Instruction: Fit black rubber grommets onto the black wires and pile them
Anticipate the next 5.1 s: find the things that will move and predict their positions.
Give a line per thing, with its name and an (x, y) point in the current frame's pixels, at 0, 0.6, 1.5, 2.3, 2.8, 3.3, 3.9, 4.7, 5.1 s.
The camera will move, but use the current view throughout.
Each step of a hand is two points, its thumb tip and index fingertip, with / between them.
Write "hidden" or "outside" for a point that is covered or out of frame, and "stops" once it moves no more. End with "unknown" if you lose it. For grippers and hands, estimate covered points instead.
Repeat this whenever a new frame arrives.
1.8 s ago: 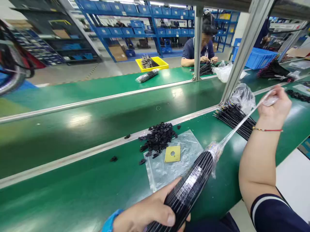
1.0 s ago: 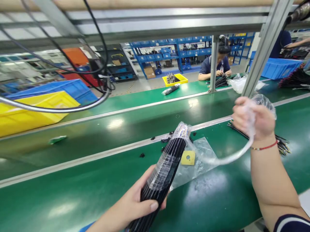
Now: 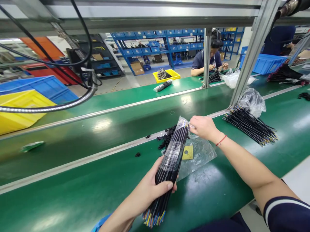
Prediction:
bundle of black wires: (170, 168) (164, 174) (170, 172) (177, 171) (172, 170) (185, 167) (177, 161) (196, 194) (163, 173)
clear plastic wrap film: (189, 128) (218, 135) (196, 161) (198, 172) (197, 164) (200, 167) (203, 160) (227, 118) (242, 110)
left hand: (174, 184)/(172, 159) (157, 188)/(171, 177) (163, 193)/(189, 168) (171, 199)/(183, 173) (159, 184)/(180, 171) (181, 183)/(183, 154) (169, 189)/(182, 171) (171, 226)/(188, 209) (143, 211)/(171, 189)
right hand: (190, 124)/(192, 127) (202, 121)/(205, 119) (181, 147)/(184, 148) (186, 168)/(183, 170) (191, 156)/(188, 156) (187, 158)/(184, 157) (191, 151)/(193, 153) (229, 97)/(233, 101) (251, 91)/(255, 98)

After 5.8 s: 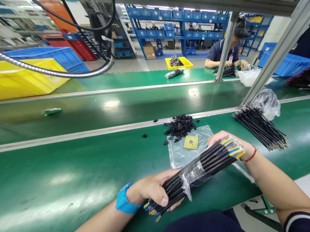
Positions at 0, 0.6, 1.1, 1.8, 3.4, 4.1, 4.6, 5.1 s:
bundle of black wires: (194, 175) (197, 183) (150, 155) (201, 127) (216, 126) stops
clear plastic wrap film: (237, 166) (248, 114) (288, 112) (244, 153) (216, 149) (200, 116) (217, 119) (208, 115)
left hand: (166, 209)/(189, 190) (174, 209)/(191, 192) (137, 184)/(158, 167) (198, 142)/(201, 140) (204, 127)/(212, 121) (187, 97)/(190, 102) (202, 119)/(201, 118) (201, 106)/(201, 96)
right hand: (207, 155)/(209, 156) (254, 99)/(253, 102) (309, 101)/(309, 108) (240, 141)/(234, 136) (213, 133)/(210, 134) unknown

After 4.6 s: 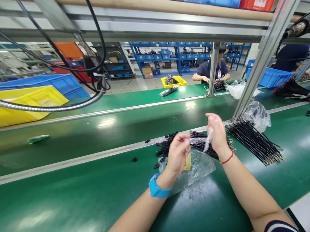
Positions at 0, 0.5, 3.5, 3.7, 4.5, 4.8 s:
clear plastic wrap film: (206, 139) (195, 138) hidden hidden hidden hidden
single black wire: hidden hidden hidden (211, 142) (215, 165) (216, 165)
black rubber grommet: hidden hidden hidden hidden (168, 153) (177, 150)
left hand: (191, 141)/(190, 140) (186, 131)/(188, 118) unknown
right hand: (208, 118)/(206, 119) (192, 139)/(188, 127) (228, 137)/(224, 136) (204, 147)/(201, 146) (200, 165)/(196, 165) (199, 161)/(194, 162)

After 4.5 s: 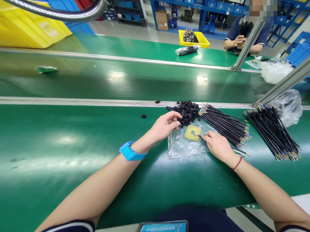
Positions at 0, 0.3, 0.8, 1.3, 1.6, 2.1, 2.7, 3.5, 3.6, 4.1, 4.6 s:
single black wire: (222, 144) (225, 145) (216, 137) (217, 138) (218, 142) (218, 144) (217, 150) (218, 143) (218, 141) (224, 140) (272, 128)
black rubber grommet: (179, 119) (189, 119) (192, 123) (193, 128) (196, 132) (197, 137) (199, 145) (202, 140) (203, 138) (208, 135) (263, 119)
left hand: (179, 125)/(181, 123) (192, 123)/(191, 119) (193, 125)/(198, 123) (195, 131)/(198, 128) (198, 134)/(199, 131) (198, 140)/(195, 137) (198, 145)/(199, 147) (200, 143)/(201, 141) (201, 142)/(200, 136) (199, 141)/(204, 132) (164, 128)/(161, 126)
right hand: (207, 140)/(202, 139) (208, 136)/(201, 136) (207, 134)/(201, 131) (209, 135)/(203, 133) (207, 137)/(202, 136) (206, 140)/(203, 142) (199, 149)/(200, 157) (204, 142)/(204, 148) (206, 141)/(204, 143) (214, 135)/(214, 142) (264, 122)/(261, 120)

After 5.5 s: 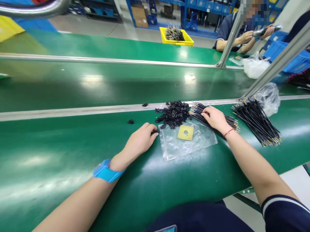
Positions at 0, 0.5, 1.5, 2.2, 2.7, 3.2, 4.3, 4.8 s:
single black wire: (213, 119) (209, 140) (209, 138) (209, 146) (210, 141) (223, 131) (251, 121) hidden
black rubber grommet: (155, 131) (178, 129) (187, 131) (192, 143) (196, 138) (208, 124) (243, 114) hidden
left hand: (157, 133)/(157, 132) (179, 132)/(180, 130) (190, 134)/(187, 131) (193, 145)/(192, 145) (194, 140)/(193, 139) (190, 137)/(192, 131) (121, 127)/(123, 124) (132, 122)/(132, 119)
right hand: (204, 113)/(204, 114) (197, 136)/(195, 137) (201, 136)/(195, 137) (196, 146)/(200, 154) (198, 140)/(198, 142) (215, 126)/(213, 126) (242, 114)/(242, 113) (210, 117)/(208, 115)

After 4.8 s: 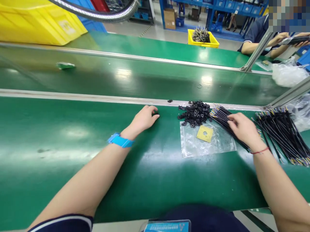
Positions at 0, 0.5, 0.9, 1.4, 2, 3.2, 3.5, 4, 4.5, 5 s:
single black wire: (237, 129) (236, 127) (231, 146) (231, 143) (232, 145) (230, 149) (230, 149) (233, 152) (279, 133) hidden
black rubber grommet: (170, 101) (170, 101) (185, 112) (208, 128) (209, 133) (213, 142) (214, 141) (217, 144) (267, 119) hidden
black rubber grommet: (156, 113) (169, 120) stops
left hand: (158, 115)/(158, 113) (171, 102)/(171, 100) (186, 114)/(184, 111) (210, 130)/(207, 128) (212, 138)/(207, 134) (212, 146)/(211, 145) (215, 145)/(216, 142) (214, 146)/(217, 145) (197, 123)/(196, 116) (171, 123)/(170, 122)
right hand: (231, 122)/(229, 119) (224, 120)/(223, 120) (217, 139)/(213, 139) (220, 138)/(215, 136) (221, 139)/(216, 139) (216, 146)/(214, 153) (216, 144)/(216, 153) (217, 145)/(216, 156) (266, 122)/(262, 122) (241, 123)/(238, 121)

